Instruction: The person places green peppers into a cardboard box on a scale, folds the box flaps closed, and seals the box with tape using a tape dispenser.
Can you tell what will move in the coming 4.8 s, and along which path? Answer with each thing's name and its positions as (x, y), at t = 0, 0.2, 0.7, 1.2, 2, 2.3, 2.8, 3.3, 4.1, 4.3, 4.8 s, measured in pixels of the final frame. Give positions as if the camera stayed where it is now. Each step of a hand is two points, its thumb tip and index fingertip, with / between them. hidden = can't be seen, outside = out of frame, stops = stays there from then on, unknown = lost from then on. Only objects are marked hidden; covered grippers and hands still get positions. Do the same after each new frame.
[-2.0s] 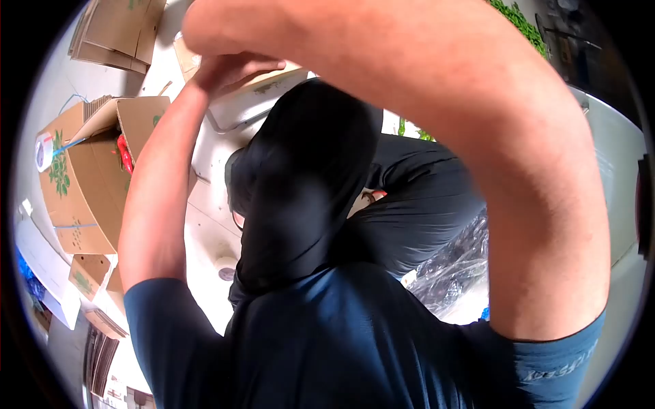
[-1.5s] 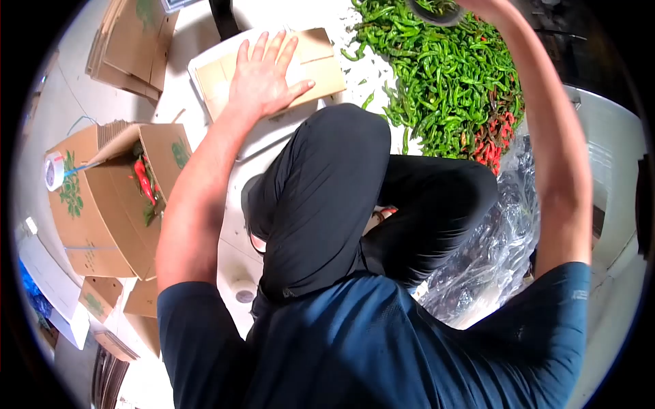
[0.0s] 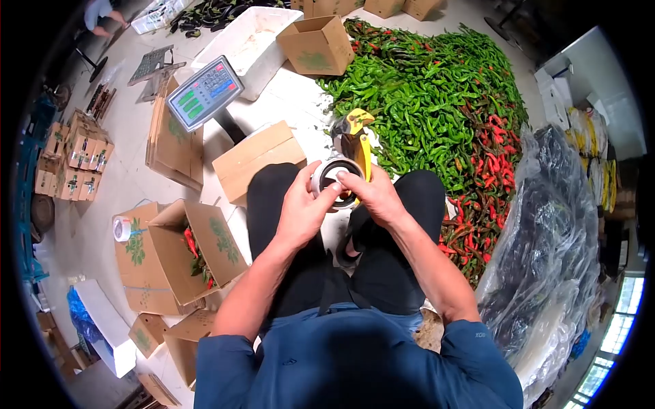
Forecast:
yellow tape dispenser: (354, 153) (353, 163) (269, 165) (264, 141) (269, 143) (255, 148) stops
empty white tape core: (337, 182) (336, 197) (267, 219) (191, 225) (204, 221) (203, 212) (198, 211) (192, 221) (190, 215) (191, 215) (196, 233)
left hand: (336, 185)/(323, 163) (331, 195)/(332, 180) (252, 211)/(248, 191) (179, 229)/(173, 209) (194, 236)/(173, 206) (194, 229)/(170, 196) (170, 220)/(182, 192) (160, 217)/(168, 206) (168, 205)/(180, 198) (172, 205)/(184, 196) (189, 221)/(202, 206)
right hand: (342, 171)/(338, 172) (349, 182)/(350, 190) (282, 181)/(297, 161) (267, 142)/(280, 148) (274, 145)/(284, 141) (226, 166)/(233, 136) (211, 231)/(193, 199) (211, 235)/(195, 209) (199, 233)/(183, 209) (202, 233)/(184, 212) (201, 253)/(182, 231)

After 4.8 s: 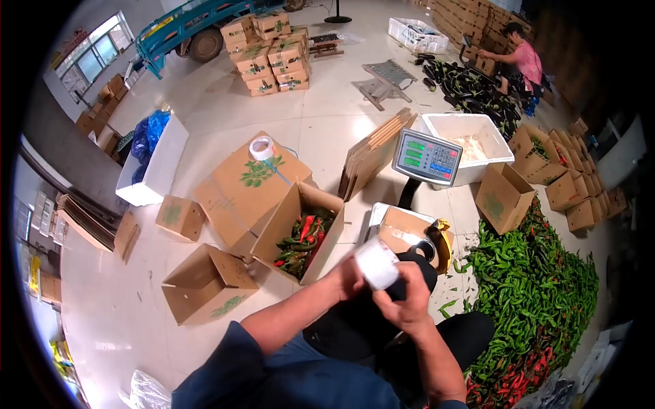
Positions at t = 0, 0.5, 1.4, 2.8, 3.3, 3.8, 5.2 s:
empty white tape core: (377, 264) (386, 275) (470, 277) (467, 276) (468, 280) (467, 279) (469, 273)
left hand: (371, 245)/(384, 245) (381, 266)/(395, 245) (342, 312)/(347, 319) (356, 296)/(350, 312) (350, 302)/(345, 317) (207, 101)/(176, 88) (440, 282)/(421, 289)
right hand: (378, 285)/(394, 266) (398, 286)/(404, 257) (479, 278)/(479, 276) (470, 280)/(477, 274) (470, 282)/(478, 277) (469, 281)/(476, 276) (475, 282)/(476, 277)

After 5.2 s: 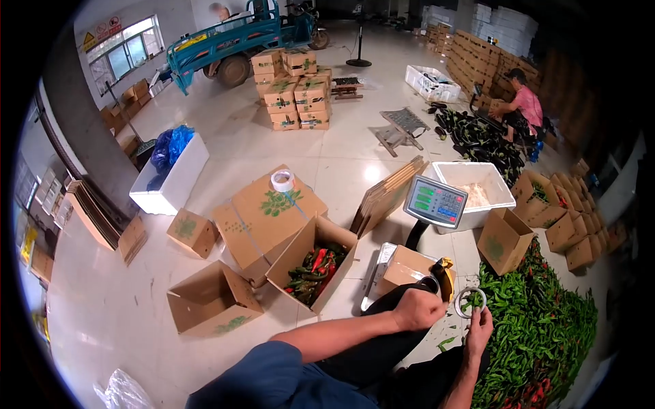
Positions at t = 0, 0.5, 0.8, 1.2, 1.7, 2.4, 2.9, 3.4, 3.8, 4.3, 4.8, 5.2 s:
empty white tape core: (470, 303) (463, 309) (461, 314) (463, 309) (460, 307) (457, 309) (462, 310) (460, 309) (459, 307) stops
left hand: (445, 305)/(428, 311) (444, 308)/(429, 311) (446, 308)/(430, 311) (447, 309)/(431, 312) (446, 308)/(431, 310) (414, 291)/(408, 293) (349, 335)/(351, 340) (351, 331)/(353, 339) (358, 331)/(357, 343) (351, 338)/(345, 347) (339, 348)/(335, 354) (347, 341)/(345, 348)
right hand: (475, 310)/(476, 307) (470, 312)/(474, 311) (468, 315)/(474, 313) (466, 319)/(475, 312) (462, 319)/(471, 312) (461, 319)/(470, 313) (466, 320)/(473, 315) (463, 318)/(471, 313) (462, 316)/(470, 312) stops

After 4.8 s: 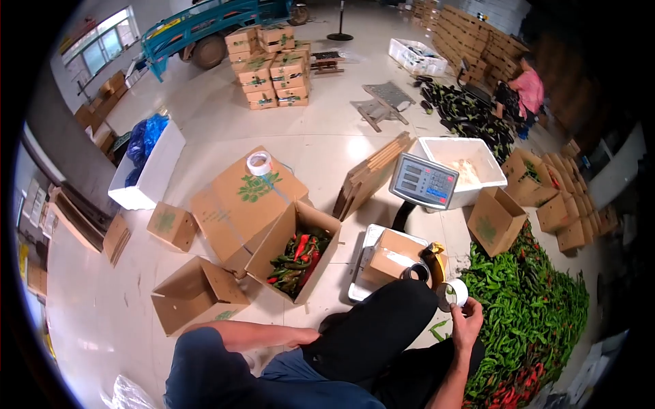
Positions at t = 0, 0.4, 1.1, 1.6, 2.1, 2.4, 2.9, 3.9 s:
empty white tape core: (451, 296) (452, 295) (456, 297) (454, 297) (458, 296) (470, 297) (500, 355) hidden
left hand: (327, 343)/(323, 350) (335, 336)/(333, 342) (341, 334)/(342, 342) (342, 334)/(342, 341) (341, 328)/(342, 337) (341, 332)/(341, 341) (370, 327)/(365, 333) (447, 372)/(440, 374)
right hand: (454, 305)/(464, 299) (454, 307)/(464, 300) (457, 308)/(468, 302) (456, 309)/(466, 303) (459, 308)/(469, 302) (470, 315)/(480, 302) (503, 366)/(499, 363) unknown

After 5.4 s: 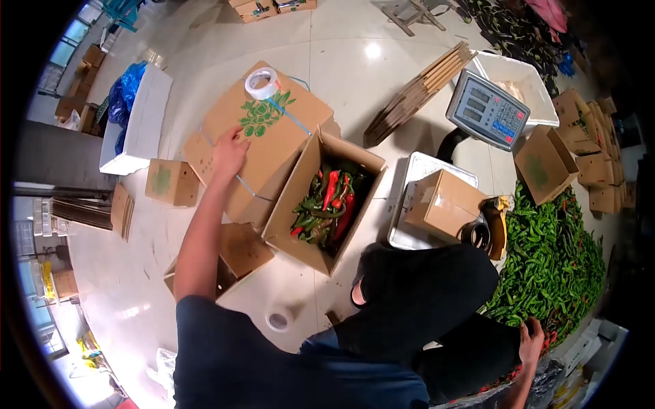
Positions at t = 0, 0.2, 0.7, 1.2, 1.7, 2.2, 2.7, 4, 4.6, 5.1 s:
yellow tape dispenser: (489, 225) (489, 225) (489, 225) (499, 221) (558, 252) (573, 279) (569, 280) (561, 282) (535, 293) (527, 289)
full roll of clear tape: (262, 83) (262, 83) (266, 95) (484, 234) (545, 273) (554, 289) (547, 306) (549, 278) hidden hidden
left hand: (246, 141)/(240, 129) (265, 105)/(262, 91) (269, 99)/(264, 92) (479, 256)/(478, 242) (540, 291)/(545, 277) (566, 312)/(591, 300) (557, 307)/(556, 280) (558, 275)/(555, 265) (532, 263)/(528, 264) (522, 264)/(518, 262)
right hand: (524, 325)/(527, 319) (525, 323)/(528, 320) (513, 268)/(517, 264) (509, 231)/(507, 221) (555, 266)/(555, 258) (575, 292)/(563, 279) (563, 300)/(566, 280) (542, 292)/(572, 279) (532, 300)/(558, 290) (527, 298)/(549, 287)

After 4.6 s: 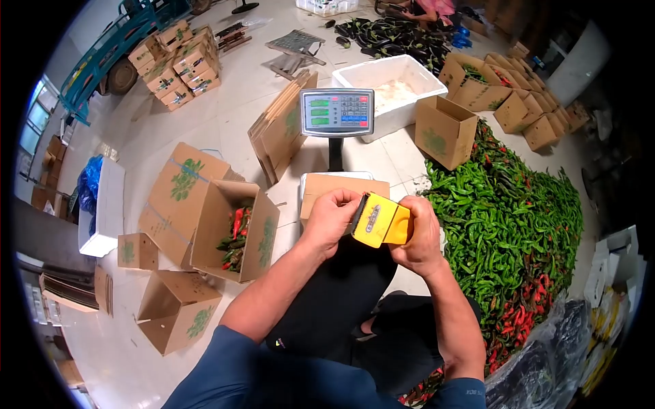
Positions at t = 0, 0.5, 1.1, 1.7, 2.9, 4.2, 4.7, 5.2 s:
yellow tape dispenser: (379, 221) (373, 222) (401, 212) (426, 219) (401, 218) (410, 234) (404, 223) (411, 222)
full roll of clear tape: hidden hidden (389, 239) (412, 266) (399, 271) (423, 284) (410, 279) (413, 281)
left hand: (363, 197)/(364, 201) (361, 205)/(362, 206) (370, 205)/(374, 195) (394, 241)/(396, 235) (388, 241)/(391, 236) (429, 219)/(434, 212) (403, 205)/(398, 205) (414, 196)/(410, 197)
right hand: (397, 233)/(402, 204) (392, 234)/(395, 208) (399, 237)/(418, 191) (428, 245)/(414, 225) (422, 223)/(391, 245) (437, 225)/(390, 240) (429, 225)/(391, 225) (438, 225)/(396, 235)

